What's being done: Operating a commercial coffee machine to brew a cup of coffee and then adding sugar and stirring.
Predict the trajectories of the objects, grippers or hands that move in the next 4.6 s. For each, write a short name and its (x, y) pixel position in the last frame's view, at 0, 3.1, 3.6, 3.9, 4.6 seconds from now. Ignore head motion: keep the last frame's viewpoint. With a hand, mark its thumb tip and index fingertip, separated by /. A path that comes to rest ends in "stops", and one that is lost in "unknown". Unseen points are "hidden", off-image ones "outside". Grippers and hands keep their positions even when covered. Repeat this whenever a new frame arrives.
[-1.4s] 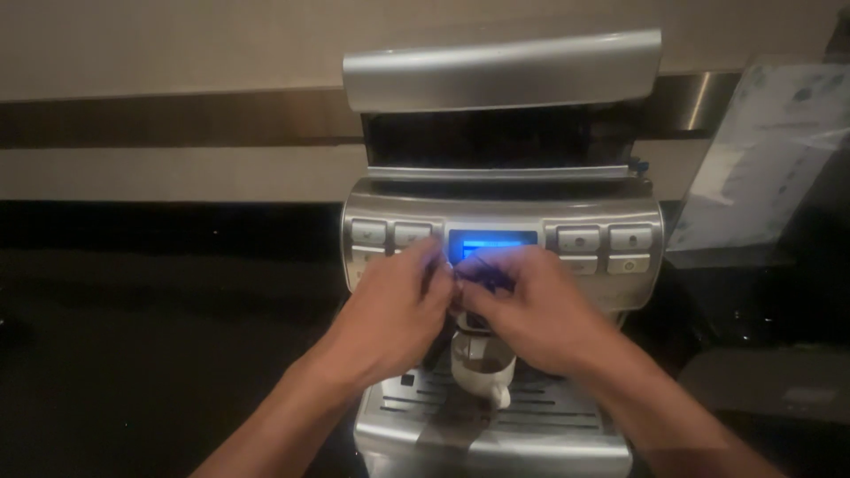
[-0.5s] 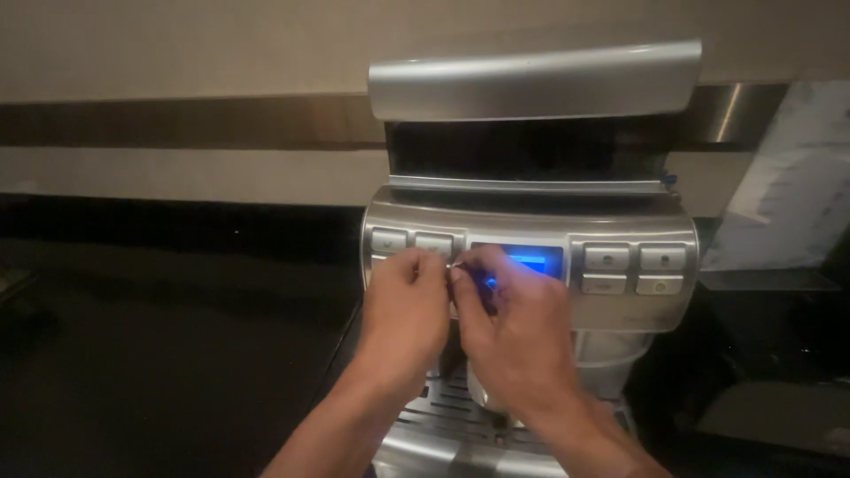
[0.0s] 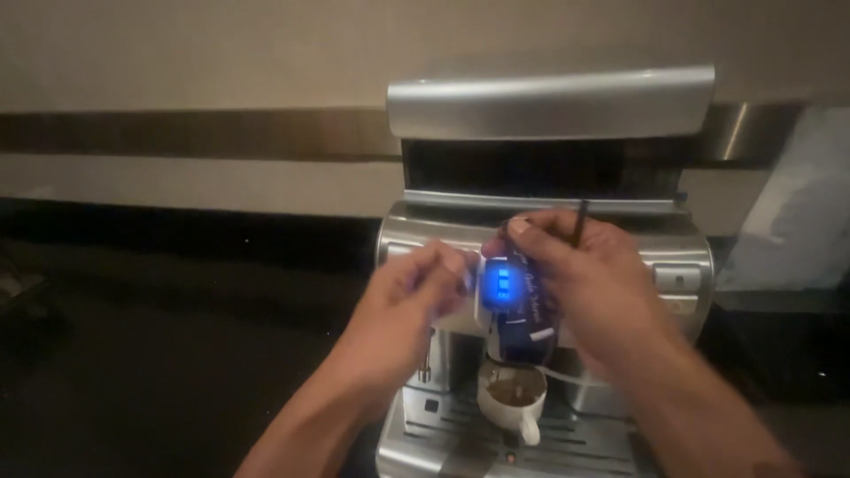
dark brown sugar packet: (526, 292) (540, 375) (527, 355) (531, 364) (530, 347)
dark brown sugar packet: hidden (468, 357) (480, 346) (480, 351) (478, 334)
left hand: (446, 248)/(459, 273) (475, 407)/(474, 409) (494, 387)/(487, 381) (492, 392)/(490, 386) (493, 386)/(494, 377)
right hand: (515, 221)/(504, 235) (547, 387)/(553, 378) (528, 375)/(536, 351) (528, 377)/(523, 342) (532, 372)/(516, 340)

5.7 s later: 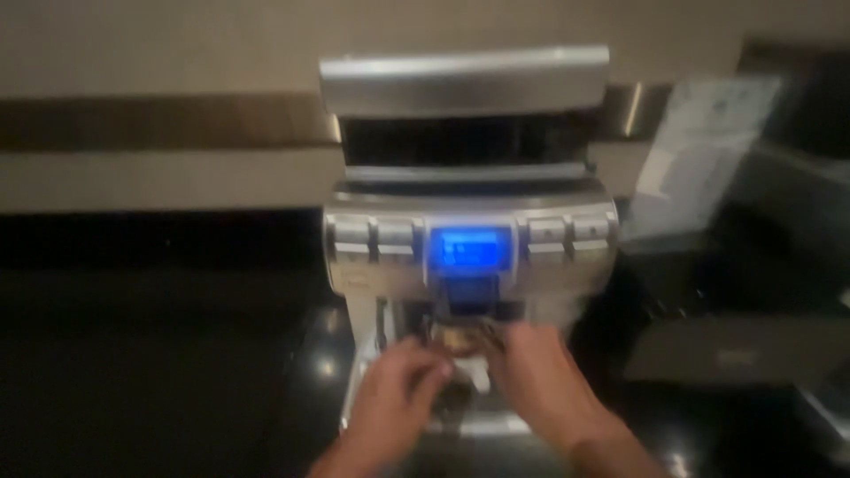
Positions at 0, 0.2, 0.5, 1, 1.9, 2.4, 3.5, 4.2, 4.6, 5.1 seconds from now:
dark brown sugar packet: (489, 339) (493, 327) (504, 341) (504, 340) (491, 342) (489, 334) (477, 374) (474, 375) (478, 381) (484, 388)
dark brown sugar packet: (428, 329) (428, 321) (437, 332) (442, 332) (437, 323) (433, 314) (448, 357) (462, 350) (460, 355) (469, 327)
thin dark stirrer stick: hidden hidden hidden hidden hidden hidden (536, 377) (533, 392) (519, 372) (533, 328)
left hand: (443, 377)/(442, 375) (448, 369)/(445, 366) (453, 372)/(449, 363) (462, 368)/(461, 361) (461, 375)/(461, 370) (459, 365)/(458, 355) (460, 411)/(470, 398) (447, 404)/(455, 401) (465, 405)/(483, 381) (466, 412)/(472, 403)
right hand: (488, 354)/(478, 340) (496, 349)/(492, 349) (504, 342)/(503, 342) (511, 341)/(516, 347) (508, 358)/(514, 365) (503, 359)/(514, 367) (495, 390)/(496, 407) (473, 390)/(486, 354) (465, 370)/(459, 352) (480, 322)/(473, 322)

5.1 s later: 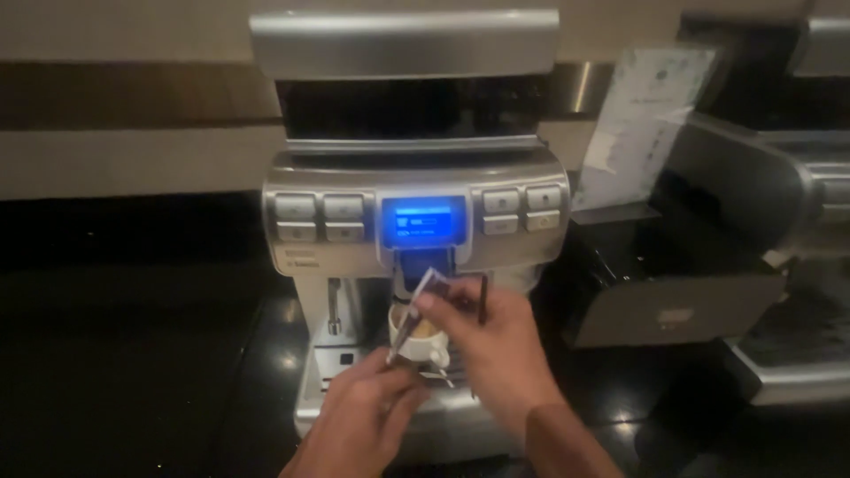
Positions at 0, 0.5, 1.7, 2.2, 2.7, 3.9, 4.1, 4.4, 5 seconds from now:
dark brown sugar packet: (436, 374) (370, 399) (375, 387) hidden hidden (376, 372) (372, 368) (371, 372) (359, 351)
dark brown sugar packet: (416, 312) (472, 330) (446, 355) hidden hidden (449, 309) (442, 301) (438, 308) (433, 308)
thin dark stirrer stick: (482, 308) (502, 396) hidden hidden hidden hidden hidden hidden hidden
left hand: (418, 402)/(424, 392) (346, 360)/(369, 378) (342, 352)/(365, 364) unknown
right hand: (427, 306)/(420, 307) (486, 317)/(469, 330) (465, 377)/(459, 365) unknown

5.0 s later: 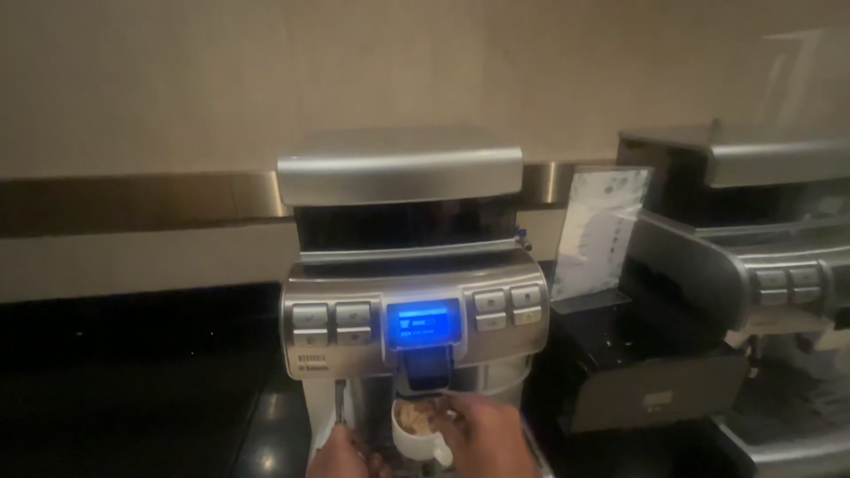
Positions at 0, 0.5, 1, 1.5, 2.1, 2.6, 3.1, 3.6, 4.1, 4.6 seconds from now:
dark brown sugar packet: (364, 455) (376, 459) (370, 455) (380, 465) (393, 472) (371, 471) hidden hidden hidden hidden
dark brown sugar packet: (436, 408) (438, 398) (445, 401) (455, 412) (447, 415) outside (374, 470) (362, 458) hidden hidden
left hand: (341, 419)/(366, 431) (347, 416)/(369, 432) (345, 427)/(364, 442) (356, 426)/(371, 437) (369, 418)/(380, 420) (355, 425)/(362, 438) (330, 428)/(347, 448) (347, 427)/(370, 434) (356, 432)/(377, 430) (354, 424)/(377, 424)
right hand: (443, 415)/(441, 392) (442, 411)/(444, 401) (447, 415)/(445, 408) (451, 421)/(447, 407) (456, 421)/(457, 418) (404, 475)/outside outside/(379, 470) (374, 472)/(370, 465) (376, 454)/(380, 448) outside/(361, 467)

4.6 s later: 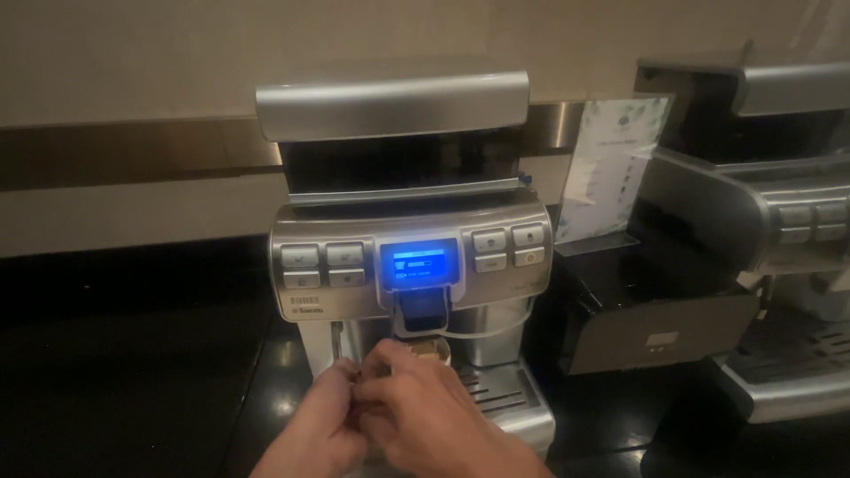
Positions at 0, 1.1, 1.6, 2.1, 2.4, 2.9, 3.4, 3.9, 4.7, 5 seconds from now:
left hand: (350, 363)/(373, 363) (361, 370)/(381, 366) (368, 356)/(391, 350) (354, 353)/(376, 345) (321, 367)/(334, 372) (309, 387)/(311, 400) (286, 355)/(294, 389) (277, 290)/(246, 344) (307, 303)/(306, 240) (310, 308)/(322, 253)
right hand: (370, 415)/(355, 400) (373, 386)/(358, 371) (378, 371)/(375, 363) (376, 387)/(357, 365) (367, 366)/(370, 343) (444, 333)/(444, 335) (498, 294)/(515, 275) (488, 273)/(504, 235) (496, 266)/(506, 222) (516, 262)/(510, 225)

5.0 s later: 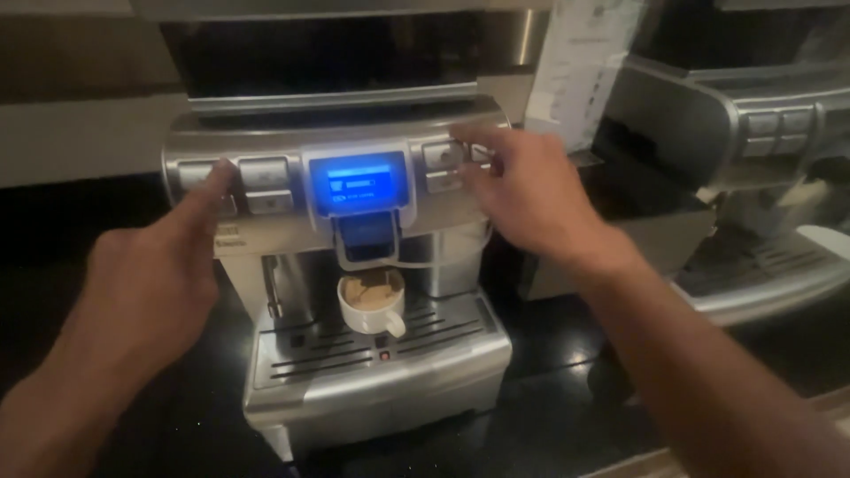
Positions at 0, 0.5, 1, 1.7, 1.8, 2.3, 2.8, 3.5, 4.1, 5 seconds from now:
left hand: (220, 231)/(230, 165) (277, 243)/(280, 172) (275, 240)/(281, 174) (260, 178)/(302, 115) (267, 184)/(315, 116) (270, 187)/(312, 118) (266, 197)/(299, 129) (240, 196)/(287, 121) (242, 199)/(288, 126) (239, 203)/(288, 135)
right hand: (467, 167)/(460, 125) (473, 179)/(469, 122) (490, 177)/(473, 125) (445, 186)/(418, 104) (439, 195)/(410, 109) (430, 193)/(407, 111) (440, 182)/(400, 114) (417, 200)/(395, 111) (433, 196)/(398, 118) (442, 192)/(396, 125)

